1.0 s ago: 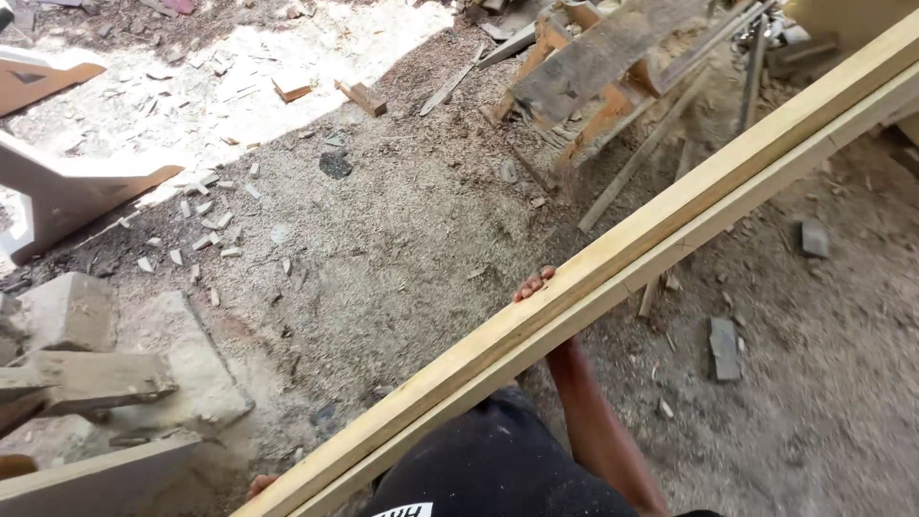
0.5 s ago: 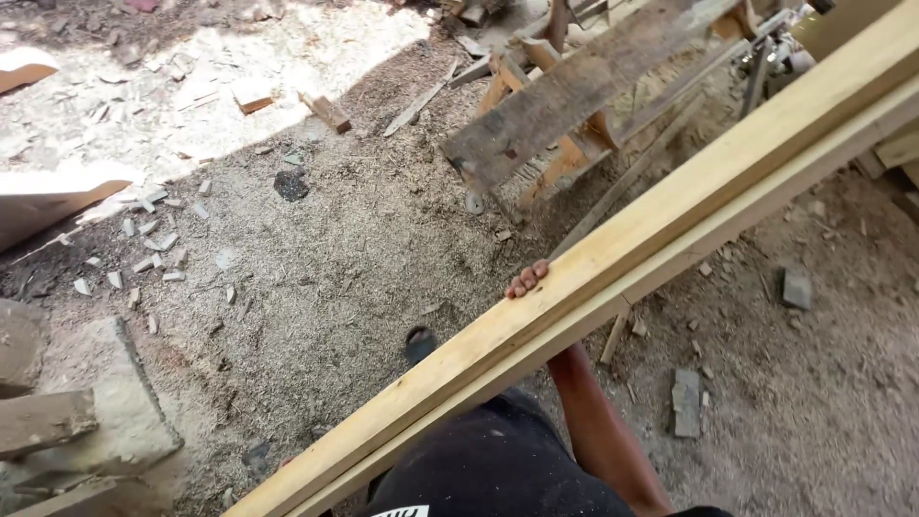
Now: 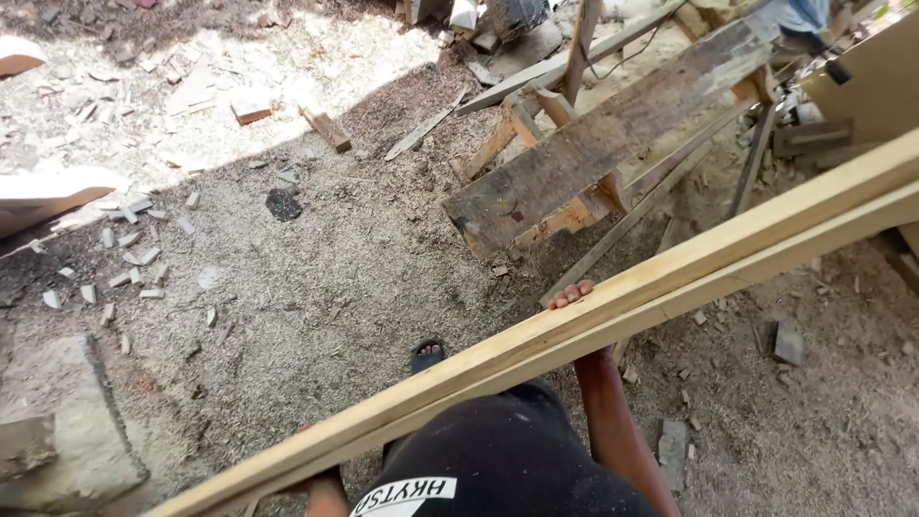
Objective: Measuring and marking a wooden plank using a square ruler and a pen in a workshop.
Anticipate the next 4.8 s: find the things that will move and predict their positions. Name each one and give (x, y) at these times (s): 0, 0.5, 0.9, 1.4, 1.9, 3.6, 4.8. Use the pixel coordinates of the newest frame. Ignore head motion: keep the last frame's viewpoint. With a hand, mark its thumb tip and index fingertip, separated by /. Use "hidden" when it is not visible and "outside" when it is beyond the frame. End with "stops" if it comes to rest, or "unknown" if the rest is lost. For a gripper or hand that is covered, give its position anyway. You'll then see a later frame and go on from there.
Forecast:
long pale wooden plank with a knot: (531, 362) (501, 354) (506, 348) (482, 281) (478, 215) hidden (857, 245)
long wooden plank with darker grain: (524, 337) (502, 335) (518, 329) (504, 234) hidden (512, 214) (512, 214)
right hand: (610, 301)/(586, 292) (656, 307)/(626, 299) (650, 343)/(617, 331) (624, 331)/(584, 314) (581, 326)/(547, 314) (709, 516)/(694, 512) (771, 389)/(799, 363)

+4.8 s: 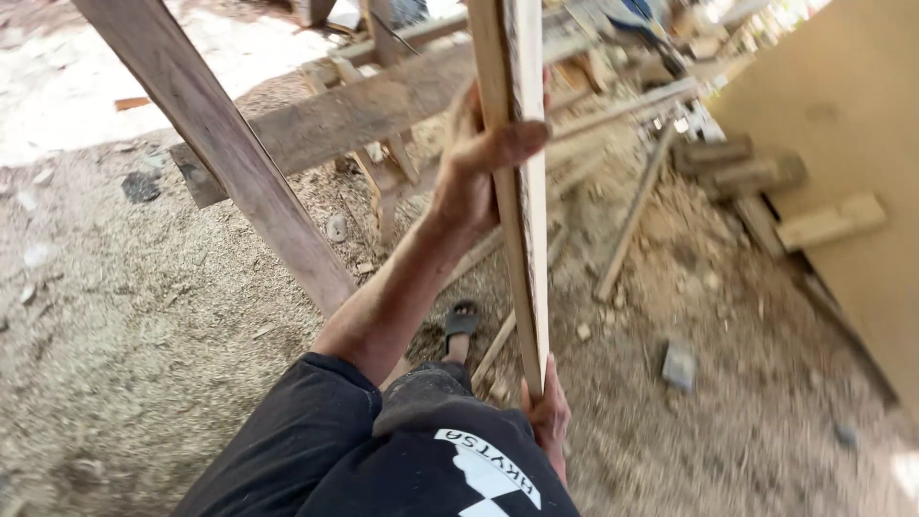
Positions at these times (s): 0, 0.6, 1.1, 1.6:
long pale wooden plank with a knot: (514, 187) (475, 87) (467, 140) (466, 136)
left hand: (542, 138)/(530, 66) (508, 63)/(454, 78) (435, 91)/(433, 117) (413, 128)/(413, 139)

